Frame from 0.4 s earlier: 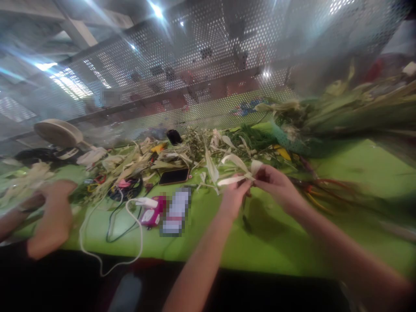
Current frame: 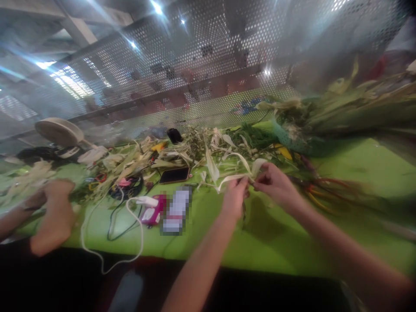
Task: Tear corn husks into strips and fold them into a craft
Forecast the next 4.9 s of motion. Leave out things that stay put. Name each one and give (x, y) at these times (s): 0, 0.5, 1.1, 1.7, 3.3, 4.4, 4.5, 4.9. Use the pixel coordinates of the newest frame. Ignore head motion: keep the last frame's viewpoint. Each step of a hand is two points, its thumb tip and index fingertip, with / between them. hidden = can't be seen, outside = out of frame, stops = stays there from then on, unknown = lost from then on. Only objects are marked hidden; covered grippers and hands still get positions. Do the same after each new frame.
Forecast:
pale corn husk strips: (246, 172) (247, 171) (245, 171) (254, 176) (241, 170) (234, 171) stops
left hand: (250, 175)/(247, 182) (253, 177)/(250, 180) (252, 177)/(251, 180) (264, 186)/(266, 184) (250, 175)/(253, 172) unknown
right hand: (252, 184)/(256, 169) (255, 174)/(256, 175) (260, 169)/(264, 176) (261, 174)/(263, 176) (254, 176)/(256, 180) (250, 177)/(252, 180) (250, 176)/(253, 179) (251, 175)/(250, 176)

